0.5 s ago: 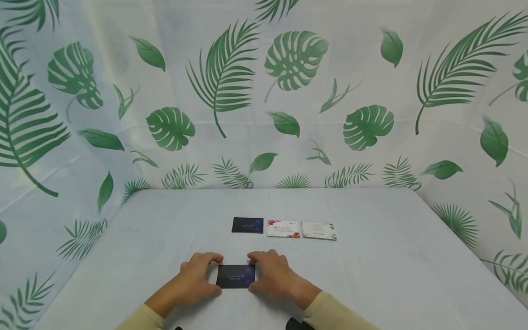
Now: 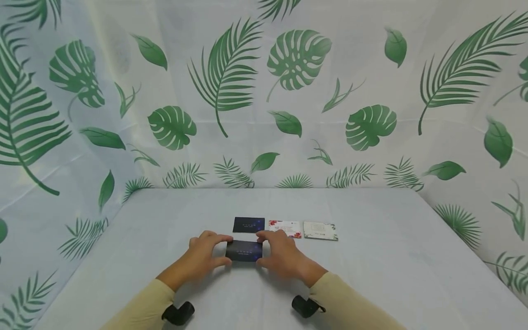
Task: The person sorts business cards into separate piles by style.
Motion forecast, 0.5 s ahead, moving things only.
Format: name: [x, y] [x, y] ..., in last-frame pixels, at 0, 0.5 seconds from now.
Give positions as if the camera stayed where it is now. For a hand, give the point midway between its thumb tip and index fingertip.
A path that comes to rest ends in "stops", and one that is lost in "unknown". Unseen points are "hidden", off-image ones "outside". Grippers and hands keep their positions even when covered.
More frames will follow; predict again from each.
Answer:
dark blue business card: [244, 250] [250, 224]
left hand: [242, 249] [250, 224]
right hand: [265, 247] [270, 222]

